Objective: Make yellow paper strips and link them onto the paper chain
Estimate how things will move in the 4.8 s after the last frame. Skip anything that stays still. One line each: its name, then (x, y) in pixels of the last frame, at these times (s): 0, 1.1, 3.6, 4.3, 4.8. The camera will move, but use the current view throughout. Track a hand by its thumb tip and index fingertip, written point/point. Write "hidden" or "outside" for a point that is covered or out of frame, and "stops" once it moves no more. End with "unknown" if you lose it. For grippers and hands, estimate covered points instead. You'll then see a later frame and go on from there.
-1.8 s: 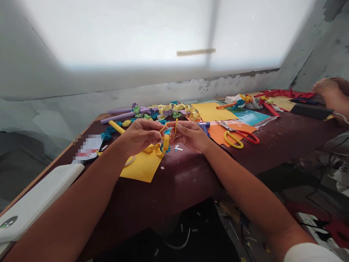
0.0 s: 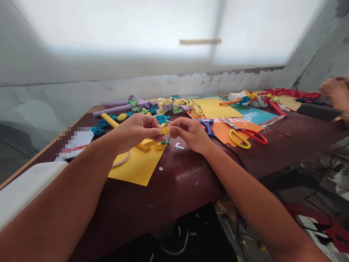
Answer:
yellow paper stick with paper chain: (112, 122) (112, 123) (108, 129) (107, 130) (109, 127)
yellow paper strip: (165, 130) (165, 135) (162, 114) (164, 115) (167, 124)
left hand: (168, 132)/(162, 136) (169, 137)/(165, 139) (160, 118)/(159, 128) (165, 121)/(160, 132) (167, 125)/(162, 126)
right hand: (168, 128)/(169, 131) (166, 138)/(172, 134) unknown

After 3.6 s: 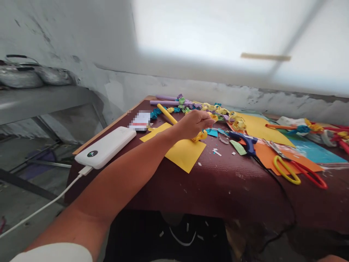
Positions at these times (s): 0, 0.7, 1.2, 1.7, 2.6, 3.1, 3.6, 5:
yellow paper stick with paper chain: (169, 117) (169, 117) (173, 116) (189, 133) (175, 102) (173, 100) (179, 106) (179, 120)
yellow paper strip: (213, 118) (215, 120) (216, 127) (233, 121) (240, 124) (235, 120) (218, 127) (214, 137)
yellow paper sheet: (183, 151) (183, 151) (183, 151) (183, 151) (183, 151) (183, 151) (183, 151) (203, 224)
left hand: (214, 121)/(209, 129) (220, 125)/(209, 132) (220, 129)/(211, 128) (195, 126)/(194, 121) (175, 104)/(172, 97) (170, 92)/(164, 87) (181, 108)/(178, 101) (175, 245)/(174, 207)

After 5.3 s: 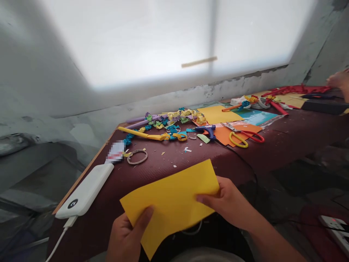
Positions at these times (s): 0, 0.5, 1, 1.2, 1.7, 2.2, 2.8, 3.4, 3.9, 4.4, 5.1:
yellow paper sheet: (171, 204) (168, 206) (184, 225) (183, 226) (184, 226) (183, 226) (190, 253) (195, 216) (162, 187) (156, 183) (142, 173)
red and yellow handled scissors: (240, 135) (240, 135) (240, 135) (240, 135) (240, 135) (240, 135) (240, 135) (240, 135) (238, 136) (248, 126) (200, 223)
left hand: (153, 206)/(154, 202) (175, 218)/(171, 210) (179, 210)/(181, 207) (178, 209)/(182, 210) (178, 211)/(183, 211) (178, 210)/(181, 210) (190, 202)/(187, 210) (183, 230)/(191, 205) (161, 197)/(159, 202) (164, 194)/(158, 217) (160, 183)/(156, 194)
right hand: (199, 194)/(196, 181) (172, 240)/(174, 233) (182, 208)/(180, 201) (183, 209)/(181, 203) (183, 210)/(182, 204) (185, 206)/(183, 202) (184, 211)/(184, 214) (206, 201)/(207, 208) (237, 136)/(246, 133) (244, 129)/(250, 127) (216, 239)/(200, 247)

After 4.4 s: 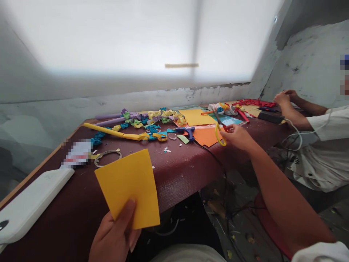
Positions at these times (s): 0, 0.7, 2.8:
yellow paper sheet: (130, 188) (112, 178) hidden
red and yellow handled scissors: (221, 130) (176, 224) (193, 198)
left hand: (139, 199)/(131, 226) (135, 187)/(129, 201) unknown
right hand: (218, 132)/(223, 131) (190, 236)/(175, 249) (211, 185)/(194, 222)

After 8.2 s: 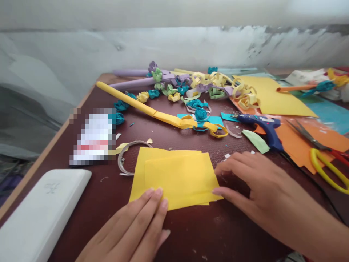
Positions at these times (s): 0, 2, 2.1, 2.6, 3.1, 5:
yellow paper sheet: (179, 180) (162, 187) (162, 187) (171, 189) (171, 215) hidden
thin white tape roll: (134, 157) (174, 217) (173, 216) (230, 218) (184, 202) (192, 168)
right hand: (215, 184)/(220, 179) (169, 197)/(159, 205) (170, 198)/(162, 204) (196, 196)/(186, 201) (143, 197)/(143, 169) (167, 167)/(178, 167)

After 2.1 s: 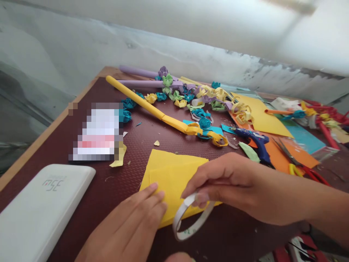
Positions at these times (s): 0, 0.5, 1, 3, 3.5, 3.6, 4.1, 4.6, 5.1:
yellow paper sheet: (173, 189) (183, 192) (181, 217) hidden hidden hidden (187, 224) (187, 216) (182, 222)
thin white tape roll: (194, 216) (250, 216) (192, 206) (198, 173) (198, 173) (198, 173) (203, 176) (213, 156) (206, 155)
left hand: (176, 241)/(168, 206) (167, 240)/(183, 217) (168, 237)/(166, 223) unknown
right hand: (195, 198)/(184, 204) (228, 195)/(214, 200) (155, 199)/(153, 171) (176, 170)/(185, 172) (176, 170)/(184, 170) (177, 170)/(184, 170) (178, 188)/(184, 182) (197, 174)/(198, 163) (193, 172)/(203, 170)

